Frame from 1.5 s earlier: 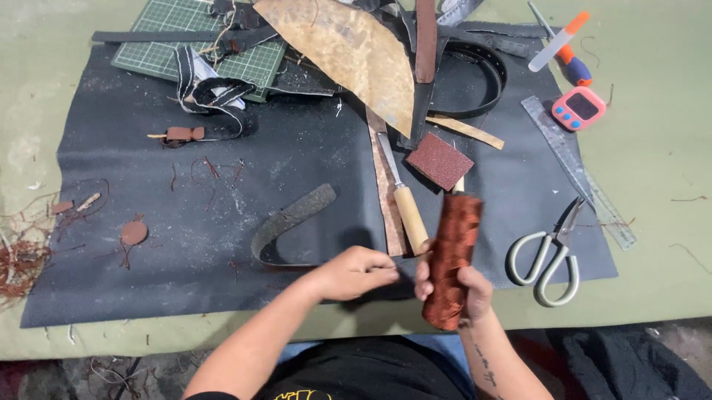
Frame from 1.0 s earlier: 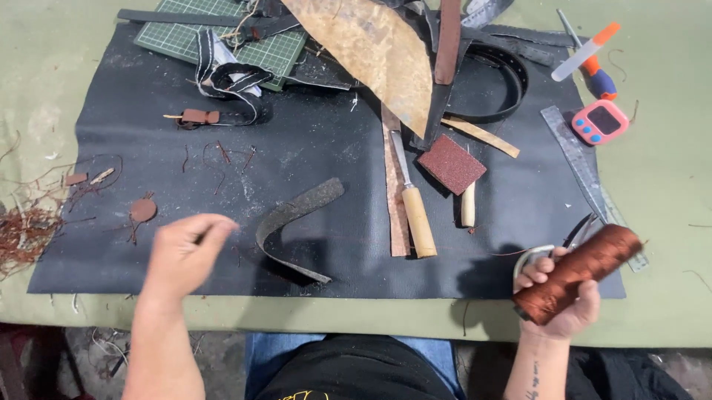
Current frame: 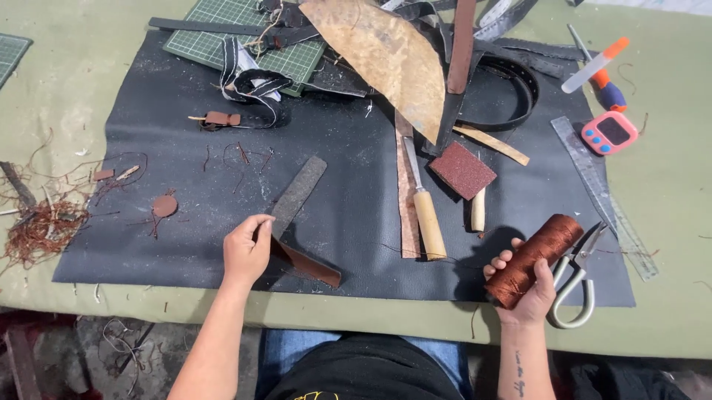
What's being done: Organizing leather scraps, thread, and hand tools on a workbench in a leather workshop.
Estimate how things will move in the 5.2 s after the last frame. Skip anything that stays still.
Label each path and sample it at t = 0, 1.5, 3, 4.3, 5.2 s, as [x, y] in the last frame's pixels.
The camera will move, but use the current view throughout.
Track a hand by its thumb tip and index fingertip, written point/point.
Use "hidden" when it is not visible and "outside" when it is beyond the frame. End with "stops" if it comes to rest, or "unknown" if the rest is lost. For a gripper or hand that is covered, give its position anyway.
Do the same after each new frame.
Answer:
copper-brown thread spool: [534, 261] [527, 260] [495, 252] [480, 243] [607, 256]
brown leather strip: [278, 231] [310, 217] [291, 205] stops
length of brown thread: [387, 247] hidden hidden [328, 196] [361, 197]
left hand: [265, 226]/[274, 223] [328, 223]/[316, 191] [231, 158]/[244, 167] [431, 302]/[417, 277] [151, 136]/[153, 139]
right hand: [543, 262]/[517, 241] [533, 262]/[508, 243] [517, 256]/[484, 238] [502, 239]/[477, 222] [661, 269]/[644, 249]

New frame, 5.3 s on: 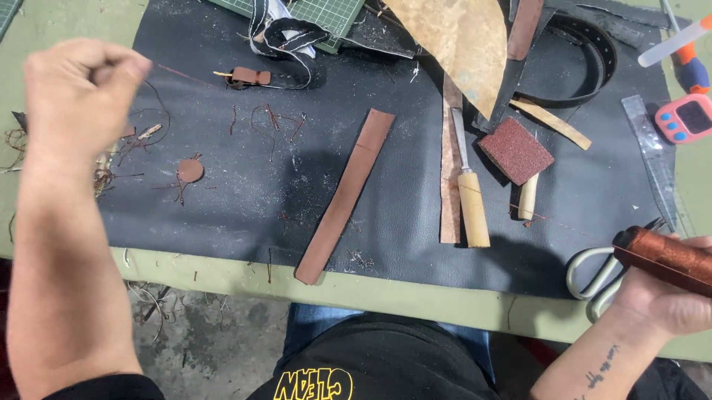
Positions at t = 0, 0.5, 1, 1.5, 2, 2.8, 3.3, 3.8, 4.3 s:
copper-brown thread spool: [676, 261] [668, 267] [629, 246] [596, 245] [544, 259] [556, 272] [679, 276] [660, 265] [601, 240]
length of brown thread: [384, 159] [347, 144] [366, 164] [383, 183] [383, 183] [345, 175] [356, 174] [368, 174] [380, 173]
left hand: [141, 61]/[143, 66] [90, 46]/[92, 50] [12, 47]/[16, 81] [96, 96]/[96, 92] [426, 199]/[438, 163] [472, 181]/[474, 190] [250, 29]/[248, 33] [33, 25]/[38, 27] [358, 137]/[359, 120]
right hand: outside outside [626, 236]/[639, 212] [623, 232]/[605, 205] [593, 230]/[513, 193] [563, 273]/[537, 239] outside/[701, 230] [706, 247]/[686, 217] [621, 228]/[603, 209]

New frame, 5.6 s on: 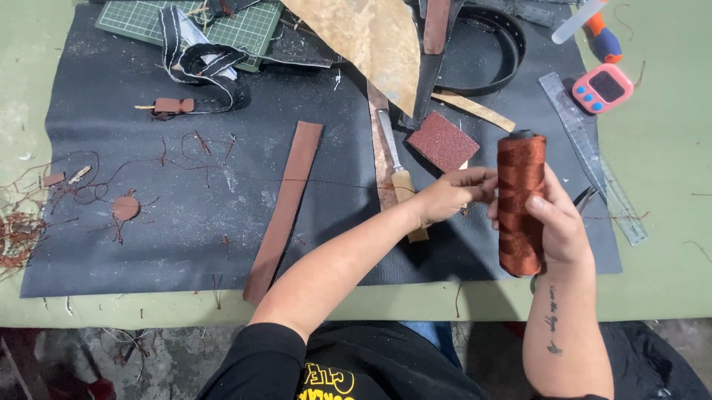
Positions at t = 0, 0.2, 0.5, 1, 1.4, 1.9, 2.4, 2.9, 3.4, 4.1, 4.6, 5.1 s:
copper-brown thread spool: [521, 204] [516, 195] [486, 190] [510, 188] stops
scissors with pale grey handles: [583, 202] [583, 202] [583, 202] [554, 238] [557, 242] [568, 251] [523, 272] [505, 218] [495, 208] [490, 210] [491, 210] [503, 208]
left hand: [494, 189]/[514, 181] [472, 175]/[477, 178] [462, 171]/[466, 174] [459, 169]/[448, 186] [459, 170]/[449, 189] [459, 170]/[456, 184] [456, 154]/[463, 163] [461, 158]/[462, 165] [460, 160]/[462, 166] [462, 162]/[464, 168] stops
right hand: [529, 200]/[512, 162] [511, 189]/[520, 150] [474, 190]/[503, 153] [531, 240]/[552, 222] [527, 251]/[556, 230] [563, 283]/[586, 264] [546, 297]/[479, 273] [531, 224]/[456, 227] [522, 209]/[453, 214] [519, 212]/[451, 216] [521, 213]/[453, 216] [537, 217]/[460, 209]

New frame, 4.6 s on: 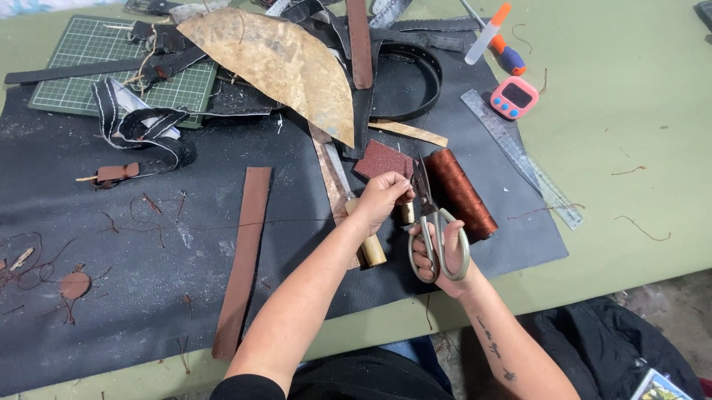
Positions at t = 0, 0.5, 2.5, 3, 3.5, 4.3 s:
scissors with pale grey handles: [433, 222] [441, 219] [518, 235] stops
length of brown thread: [250, 223] [250, 225] [237, 248] [245, 247] [285, 270] [338, 249]
left hand: [409, 182]/[412, 187] [410, 185]/[413, 190] [95, 261]/[105, 259] [69, 265]/[76, 260] [255, 258]/[265, 256] [265, 248]/[274, 248]

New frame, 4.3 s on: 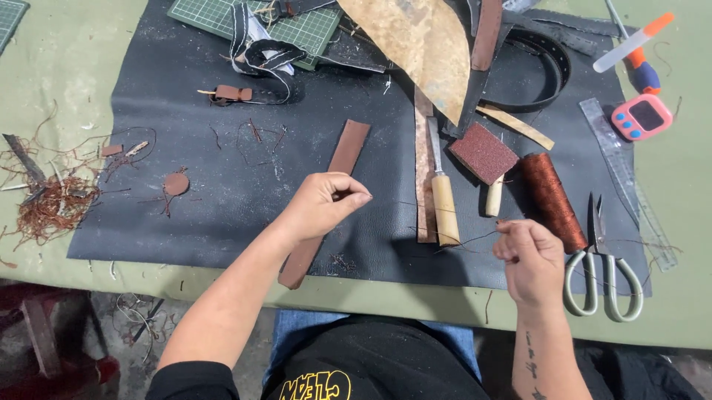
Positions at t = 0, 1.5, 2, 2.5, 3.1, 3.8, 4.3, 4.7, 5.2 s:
brown leather strip: [332, 184] [332, 184] [332, 184] [332, 184] [332, 184] [332, 184] [332, 184] [324, 204] [363, 144]
wooden-handled awl: [494, 197] [494, 197] [494, 197] [494, 197] [494, 197] [494, 197] [511, 194] [569, 228] [434, 223]
length of brown thread: [428, 217] [441, 227] [438, 218] [437, 207] [453, 219] [372, 192] [325, 176] [242, 203] [242, 203]
right hand: [516, 225]/[498, 227] [489, 233]/[477, 233] [484, 229]/[474, 228] [486, 227]/[476, 228] [454, 232]/[443, 233] [525, 211]/[532, 203] [511, 207]/[529, 177] [561, 240]/[566, 227] [410, 230]/[411, 198]

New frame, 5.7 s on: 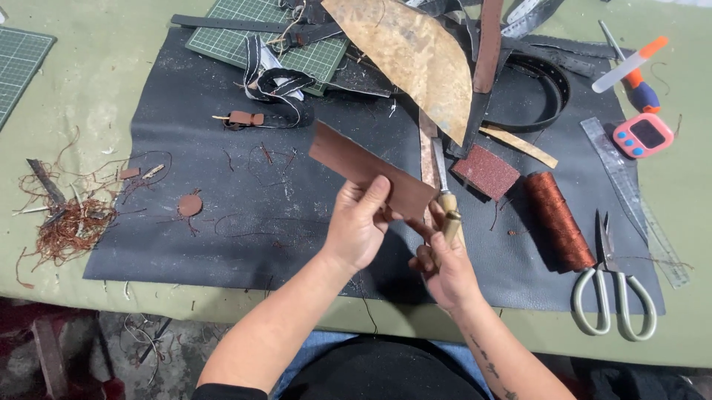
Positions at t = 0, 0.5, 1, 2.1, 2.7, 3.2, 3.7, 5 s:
brown leather strip: [406, 194] [414, 187] [403, 187] [415, 196] [382, 212] [381, 220] [373, 221] [373, 221]
wooden-handled awl: [451, 227] [535, 211] [530, 219] [432, 234] [478, 211] [474, 220] [501, 192] [597, 229]
length of brown thread: [261, 233] [261, 233] [261, 233] [261, 233] [359, 268] [355, 270] [378, 173] [386, 269]
left hand: [386, 180]/[389, 183] [362, 180]/[367, 188] [345, 179]/[346, 183] [419, 247]/[415, 244] [332, 181]/[338, 176] [357, 193]/[372, 178] [291, 158]/[314, 141] unknown
right hand: [438, 232]/[433, 202] [498, 209]/[509, 196] [491, 214]/[525, 192] [408, 240]/[414, 210] [450, 208]/[461, 206] [438, 225]/[446, 206] [464, 203]/[468, 192] [553, 237]/[554, 221]

